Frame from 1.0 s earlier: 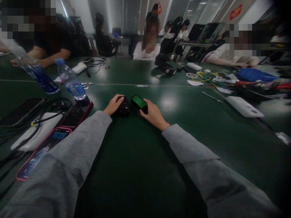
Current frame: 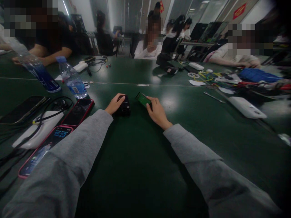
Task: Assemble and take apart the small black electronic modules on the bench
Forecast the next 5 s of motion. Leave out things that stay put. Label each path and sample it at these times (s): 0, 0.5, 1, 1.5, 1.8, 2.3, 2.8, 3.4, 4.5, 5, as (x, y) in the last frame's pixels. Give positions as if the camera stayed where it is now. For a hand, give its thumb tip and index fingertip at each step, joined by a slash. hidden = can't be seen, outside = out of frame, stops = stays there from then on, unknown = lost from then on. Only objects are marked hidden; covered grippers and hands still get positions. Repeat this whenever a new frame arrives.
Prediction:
black module cover: (125, 105) (125, 105) (125, 105) (125, 105) (125, 105) (125, 105) (127, 103) (133, 103) (134, 94) (121, 100)
left hand: (125, 97)/(126, 96) (124, 97)/(126, 96) (125, 97)/(126, 96) (125, 97)/(126, 96) (126, 97)/(126, 96) (122, 113)/(124, 89) (128, 113)/(125, 90) (136, 113)/(134, 94) (137, 106)/(134, 86) (124, 109)/(123, 92)
right hand: (148, 105)/(146, 97) (147, 107)/(147, 98) (150, 108)/(147, 97) (143, 109)/(142, 98) (146, 108)/(145, 97) stops

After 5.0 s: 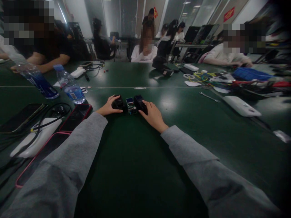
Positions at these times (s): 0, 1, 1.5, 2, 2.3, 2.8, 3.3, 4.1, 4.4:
black module cover: (119, 104) (118, 101) (120, 104) (124, 104) (125, 104) (123, 101) stops
left hand: (122, 112)/(120, 96) (131, 111)/(131, 103) (120, 99)/(120, 97) (130, 109)/(128, 98) (131, 111)/(130, 100) (131, 112)/(132, 103) stops
right hand: (141, 110)/(143, 101) (140, 111)/(143, 101) (140, 111)/(143, 101) (140, 110)/(142, 101) (139, 111)/(142, 101) (139, 111)/(139, 102) stops

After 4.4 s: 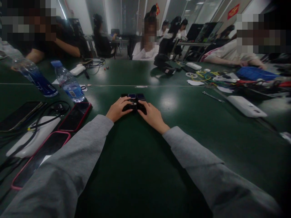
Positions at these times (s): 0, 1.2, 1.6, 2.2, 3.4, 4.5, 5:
black module cover: (141, 102) (151, 102) stops
left hand: (131, 110)/(132, 104) (132, 109)/(132, 103) (117, 100)/(120, 93) (119, 108)/(123, 96) (116, 103)/(120, 97) (118, 105)/(119, 101) (117, 105)/(119, 101)
right hand: (140, 110)/(140, 102) (151, 107)/(155, 98) (149, 108)/(151, 99) (146, 109)/(147, 98) (144, 110)/(148, 100) (145, 110)/(147, 99) (148, 108)/(151, 98)

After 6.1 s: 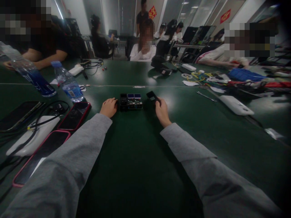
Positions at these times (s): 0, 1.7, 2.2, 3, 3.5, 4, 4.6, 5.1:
green circuit board with small display: (138, 102) (138, 102) (138, 102) (138, 102) (140, 101) (144, 101) (142, 102) (144, 100)
right hand: (157, 102)/(156, 97) (161, 110)/(163, 98) unknown

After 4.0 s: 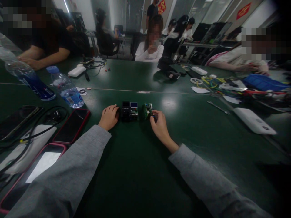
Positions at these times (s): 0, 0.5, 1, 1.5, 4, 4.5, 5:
green circuit board with small display: (148, 111) (146, 112) (148, 109) (149, 110) hidden hidden (233, 145)
right hand: (152, 117)/(152, 111) (153, 115)/(153, 111) (156, 115)/(154, 111) (157, 114)/(156, 109) unknown

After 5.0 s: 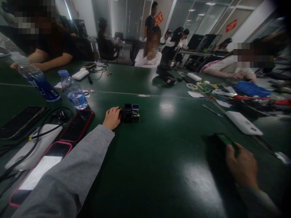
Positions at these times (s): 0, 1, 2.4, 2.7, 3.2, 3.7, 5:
black module cover: (226, 145) (131, 132) stops
green circuit board with small display: (225, 143) (131, 131) (131, 133) (130, 134) (129, 137) hidden hidden
right hand: (226, 143)/(224, 138) (142, 125)/(139, 121) (133, 140)/(134, 127) (133, 140)/(134, 127) (133, 140)/(132, 127) (134, 139)/(132, 125) (133, 144)/(130, 130)

